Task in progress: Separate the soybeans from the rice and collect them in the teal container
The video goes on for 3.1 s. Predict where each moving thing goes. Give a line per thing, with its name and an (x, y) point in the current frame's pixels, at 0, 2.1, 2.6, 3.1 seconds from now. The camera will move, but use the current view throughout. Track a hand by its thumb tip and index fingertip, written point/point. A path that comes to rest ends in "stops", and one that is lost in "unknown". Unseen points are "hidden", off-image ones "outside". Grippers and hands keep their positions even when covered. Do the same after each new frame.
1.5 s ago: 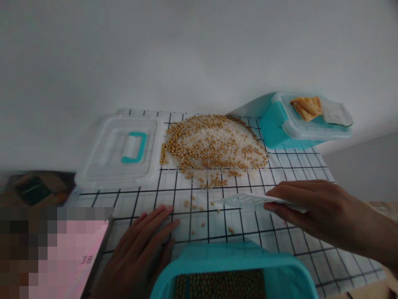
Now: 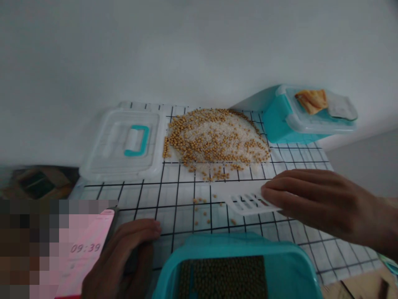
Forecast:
white slotted plastic scraper: (252, 199) (259, 203) (276, 180) (269, 175)
left hand: (147, 245)/(154, 237) (155, 240)/(163, 230) (156, 240)/(162, 230) unknown
right hand: (284, 204)/(267, 202) (281, 217)/(274, 212) (295, 196)/(289, 190) (292, 189)/(286, 184)

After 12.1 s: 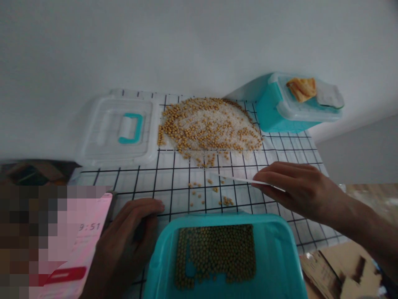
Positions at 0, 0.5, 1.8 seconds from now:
white slotted plastic scraper: (243, 180) (255, 157) (332, 215)
left hand: (155, 220)/(162, 212) (155, 219)/(162, 212) outside
right hand: (263, 192)/(258, 187) (272, 165)/(270, 163) (355, 227)/(350, 223)

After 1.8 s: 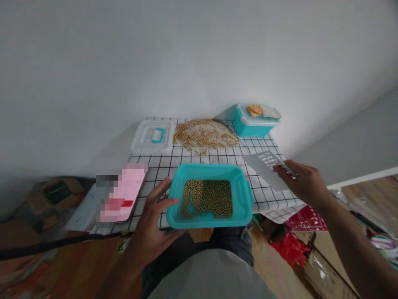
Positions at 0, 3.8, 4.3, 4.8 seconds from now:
white slotted plastic scraper: (269, 169) (198, 177) (196, 164) (196, 169)
right hand: (276, 170)/(279, 172) (209, 187)/(200, 178) (208, 166)/(198, 164) (212, 170)/(200, 167)

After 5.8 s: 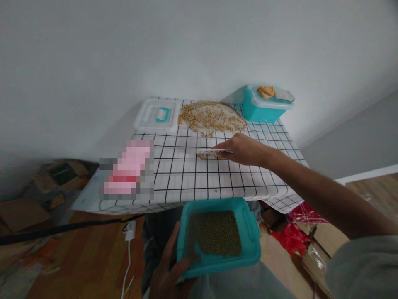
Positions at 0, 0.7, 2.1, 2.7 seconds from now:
white slotted plastic scraper: (209, 152) (209, 157) (211, 172) (211, 182)
right hand: (220, 154)/(210, 152) (221, 159)/(214, 161) (224, 175)/(219, 177) (224, 186)/(215, 186)

